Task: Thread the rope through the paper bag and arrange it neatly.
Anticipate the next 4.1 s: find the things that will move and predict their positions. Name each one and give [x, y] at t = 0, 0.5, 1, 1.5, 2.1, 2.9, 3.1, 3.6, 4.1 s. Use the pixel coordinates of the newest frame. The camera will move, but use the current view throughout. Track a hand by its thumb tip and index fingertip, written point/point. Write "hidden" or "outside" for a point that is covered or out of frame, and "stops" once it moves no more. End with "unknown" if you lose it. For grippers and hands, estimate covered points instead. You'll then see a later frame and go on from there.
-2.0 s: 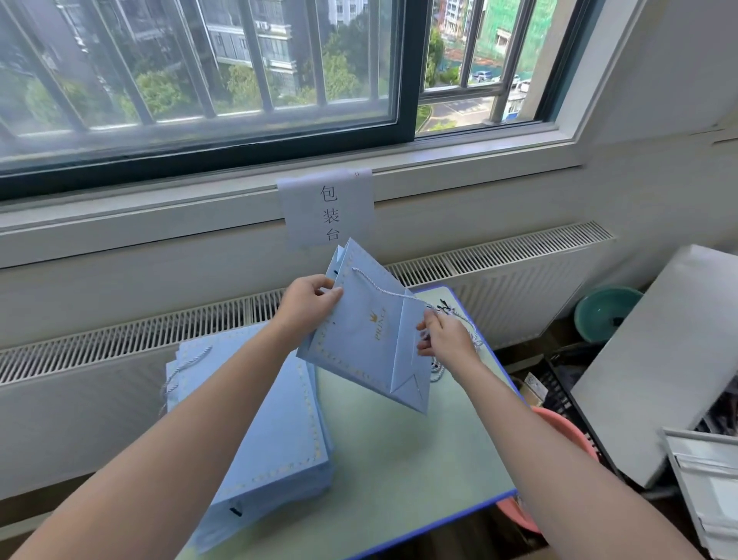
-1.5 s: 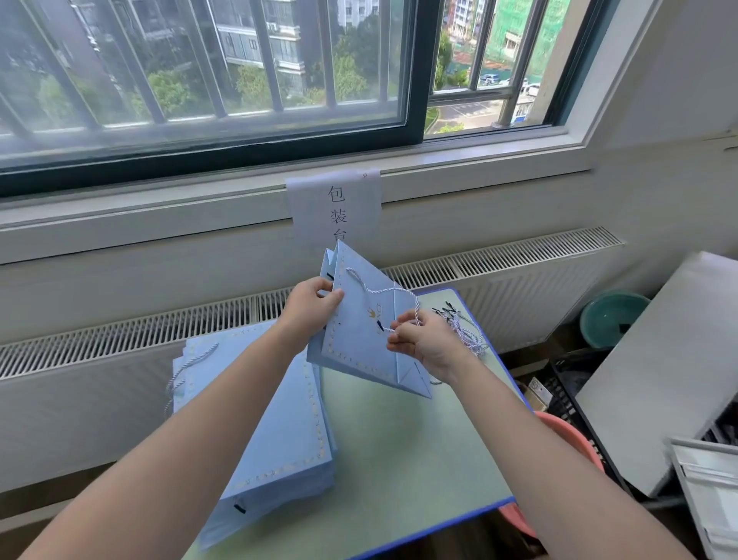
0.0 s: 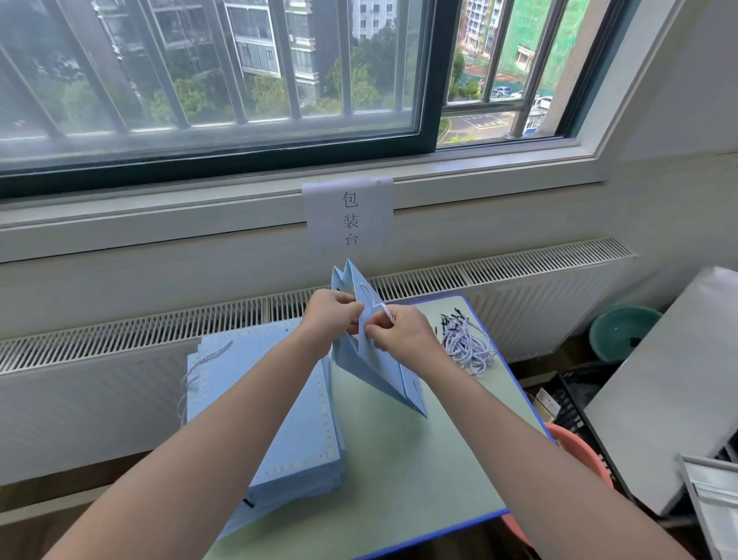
light blue paper bag: [378, 352] [365, 340] [364, 334] [366, 339] [359, 341] [389, 341] [392, 343] [389, 305] [405, 360]
white twisted rope handle: [384, 309] [393, 314] [379, 334] [407, 310] [407, 337] [406, 332] [406, 330] [405, 327] [387, 316]
left hand: [352, 314]/[357, 324] [374, 322]/[371, 335] [348, 324]/[339, 333] [348, 312]/[353, 294] [341, 310]/[349, 294] [356, 346]/[363, 350] [347, 348]/[362, 355] [378, 303]/[392, 280] [358, 308]/[356, 306]
right hand: [372, 329]/[372, 336] [382, 328]/[384, 328] [398, 325]/[393, 305] [416, 309]/[420, 312] [426, 341]/[422, 341] [418, 305]/[416, 311] [422, 304]/[418, 312] [418, 265]/[419, 270] [395, 314]/[401, 301]

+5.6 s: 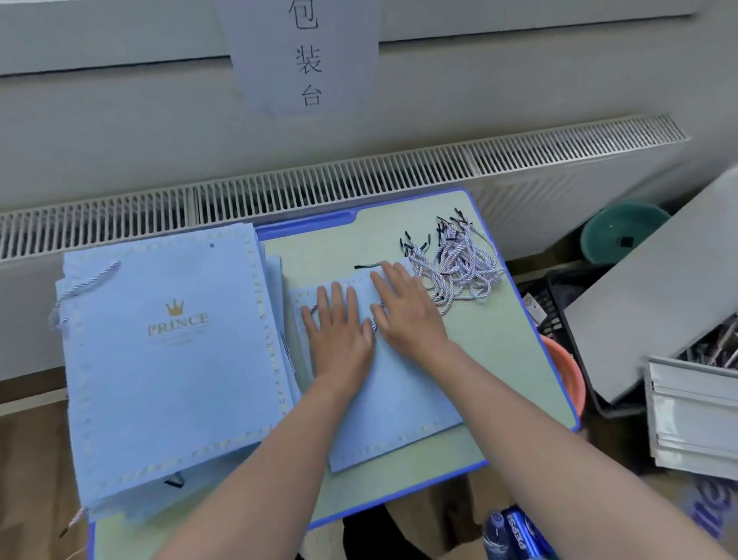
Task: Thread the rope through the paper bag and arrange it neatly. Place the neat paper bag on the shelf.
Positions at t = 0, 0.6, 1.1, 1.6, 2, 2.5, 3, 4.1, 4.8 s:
light blue paper bag: [375, 369] [366, 359] [373, 368] [391, 305] [200, 210] hidden hidden hidden hidden
white twisted rope handle: [371, 326] [348, 353] [354, 354] [356, 307] [147, 204] hidden hidden hidden hidden
left hand: [363, 316]/[348, 287] [375, 377]/[362, 348] [377, 380]/[369, 335] [269, 250]/[256, 212] outside unknown
right hand: [378, 307]/[378, 285] [397, 343]/[397, 320] [412, 343]/[437, 326] [452, 242]/[448, 252] [313, 114]/[314, 137] outside unknown

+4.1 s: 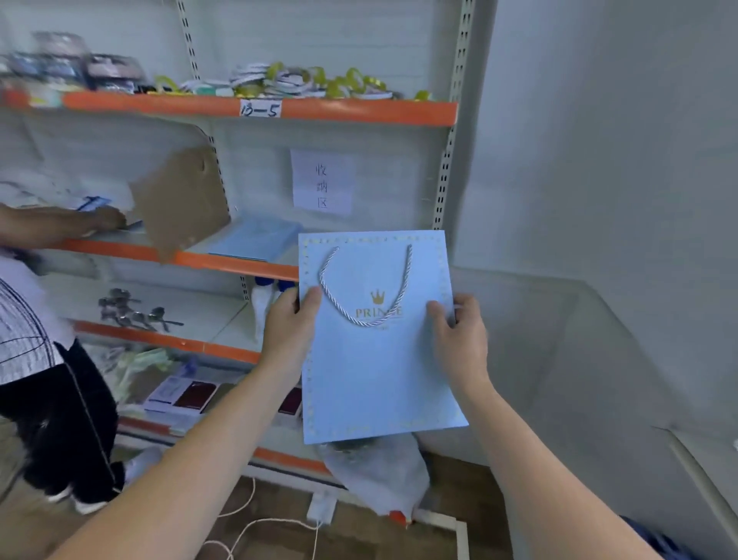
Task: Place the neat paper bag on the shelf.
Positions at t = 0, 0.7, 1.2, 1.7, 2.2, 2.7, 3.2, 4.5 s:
light blue paper bag: [378, 335] [292, 244] [266, 234] [258, 238] [260, 237] [253, 233] [253, 233] hidden
white twisted rope handle: [367, 323] [290, 233] [266, 223] [261, 229] [260, 230] [256, 224] [256, 224] hidden
left hand: [317, 287]/[322, 301] [261, 246]/[256, 238] [250, 235]/[232, 224] [236, 242]/[220, 239] [247, 245]/[227, 238] [268, 241]/[255, 234] [361, 259]/[349, 258] unknown
right hand: [437, 301]/[441, 301] [323, 248]/[330, 235] [285, 238]/[296, 224] [276, 239]/[284, 236] [275, 242]/[285, 241] [293, 237]/[300, 231] [379, 267]/[392, 266] unknown

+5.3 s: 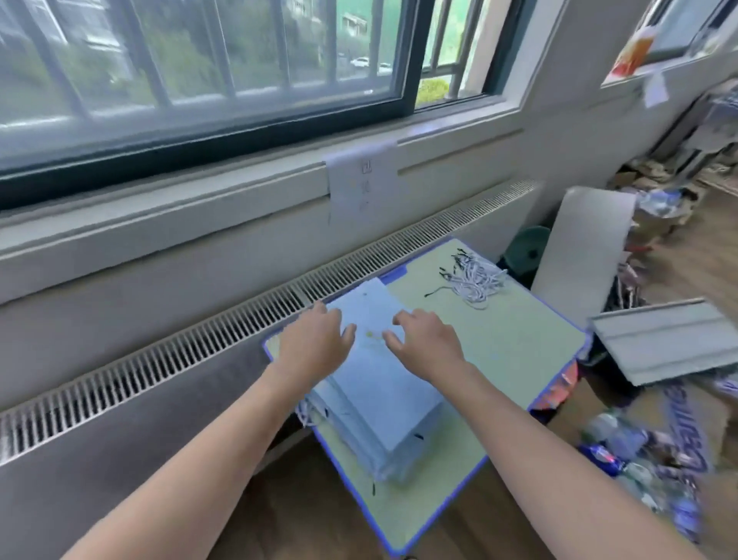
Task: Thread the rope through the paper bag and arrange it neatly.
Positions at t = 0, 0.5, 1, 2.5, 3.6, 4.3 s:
light blue paper bag: [371, 364] [381, 364] [419, 333] [481, 290] [461, 301] [466, 311]
white twisted rope handle: hidden hidden hidden [450, 336] [472, 278] [472, 287]
left hand: [352, 321]/[334, 321] [366, 334]/[348, 337] [352, 325]/[343, 316] [428, 256]/[433, 247] [417, 275]/[424, 281] [434, 285]/[436, 281]
right hand: [387, 328]/[398, 319] [401, 356]/[424, 330] [448, 308]/[450, 297] [443, 282]/[456, 281] [505, 246]/[502, 248] [479, 257]/[480, 254]

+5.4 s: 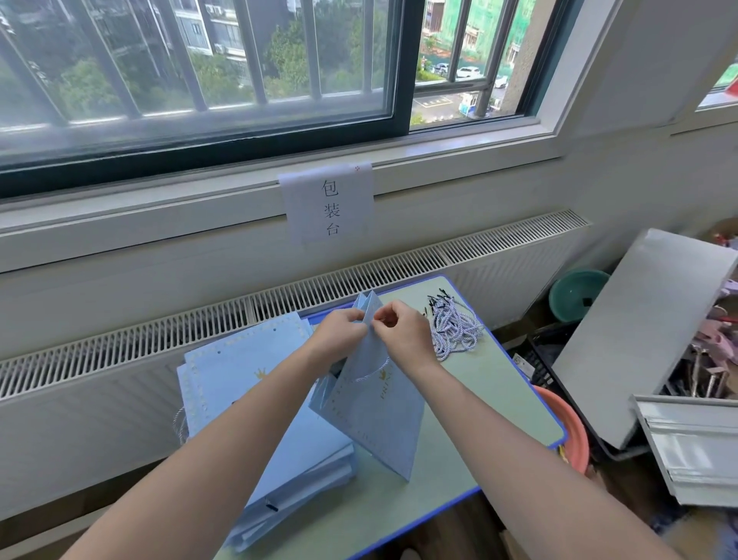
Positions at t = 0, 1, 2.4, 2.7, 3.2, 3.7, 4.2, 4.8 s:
light blue paper bag: [371, 387] [407, 354] [387, 326] [385, 325] [382, 330] stops
white twisted rope handle: [378, 369] [410, 310] hidden hidden hidden hidden hidden hidden
white twisted rope handle: hidden hidden [400, 306] [413, 294] [419, 286] [406, 305] stops
left hand: [357, 332]/[375, 330] [359, 325]/[383, 327] [362, 290]/[363, 301] [355, 290]/[354, 306] [358, 296]/[362, 310] [362, 298]/[370, 305] [366, 300]/[372, 307] [369, 306]/[371, 315]
right hand: [377, 321]/[376, 320] [425, 306]/[415, 298] [412, 345]/[416, 345] [421, 319]/[427, 324] [403, 327]/[389, 318] [378, 322]/[377, 318] [381, 328]/[384, 318] [382, 319]/[385, 318]

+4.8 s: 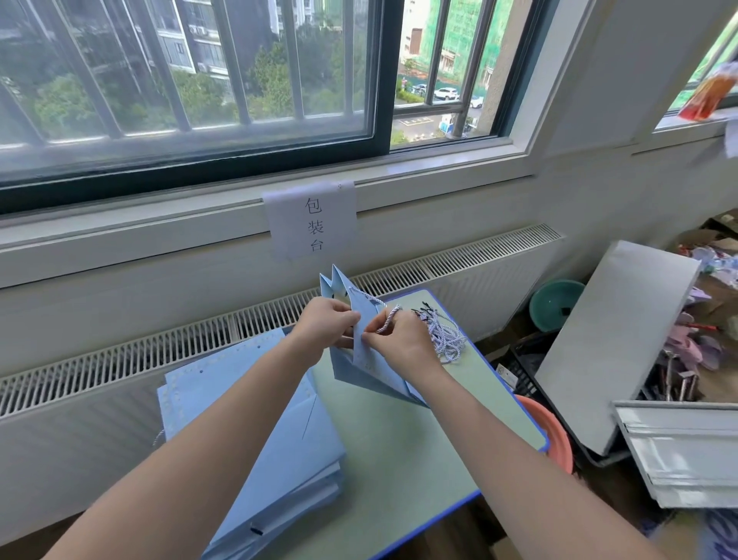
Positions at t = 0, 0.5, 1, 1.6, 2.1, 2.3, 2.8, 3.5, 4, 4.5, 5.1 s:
light blue paper bag: [367, 346] [365, 340] [373, 337] [369, 350] [358, 348] [359, 345] [360, 351] [388, 347] [400, 337] [393, 343] [413, 406]
white twisted rope handle: hidden hidden hidden hidden hidden hidden hidden hidden [360, 335] [401, 367] [419, 398]
white twisted rope handle: [390, 315] [403, 314] [381, 325] [398, 334] [407, 350] [410, 349] [382, 361] hidden hidden hidden hidden
left hand: [352, 321]/[354, 330] [370, 321]/[371, 334] [344, 320]/[342, 321] [357, 314]/[352, 300] [338, 316]/[341, 311] [342, 315]/[344, 309] [359, 316]/[354, 313] [384, 336]/[381, 334] [353, 351]/[347, 355] [369, 285]/[353, 245] [369, 331]/[364, 327]
right hand: [366, 334]/[368, 333] [377, 335]/[379, 322] [403, 327]/[417, 300] [411, 334]/[401, 335] [419, 344]/[420, 342] [428, 342]/[424, 339] [371, 320]/[378, 332] [408, 307]/[407, 318] [420, 301]/[425, 311] [416, 294]/[413, 303] [428, 331]/[426, 332]

